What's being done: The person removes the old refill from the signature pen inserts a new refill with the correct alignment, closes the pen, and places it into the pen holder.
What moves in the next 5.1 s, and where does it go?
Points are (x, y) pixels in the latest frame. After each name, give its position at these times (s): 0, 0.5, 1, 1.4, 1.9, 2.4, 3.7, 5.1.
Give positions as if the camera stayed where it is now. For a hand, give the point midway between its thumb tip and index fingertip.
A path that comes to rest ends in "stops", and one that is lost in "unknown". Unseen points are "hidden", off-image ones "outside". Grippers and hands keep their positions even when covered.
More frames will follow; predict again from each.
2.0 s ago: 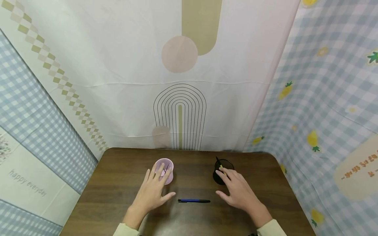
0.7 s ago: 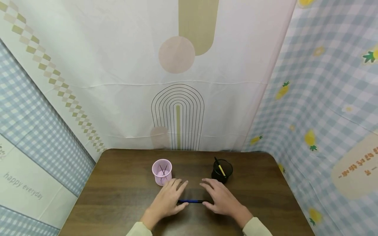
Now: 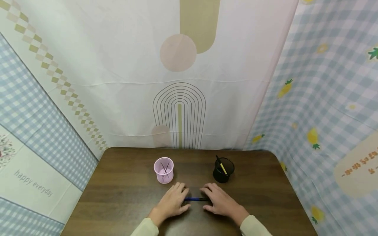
blue and black pen: (194, 199) (194, 199) (194, 199) (195, 199) (195, 199) (195, 199) (196, 193) (198, 175)
left hand: (191, 197) (193, 199) (192, 200) (193, 199) (193, 198) (192, 198) (191, 191) (192, 175)
right hand: (202, 197) (203, 199) (204, 199) (204, 199) (205, 198) (205, 198) (205, 194) (208, 177)

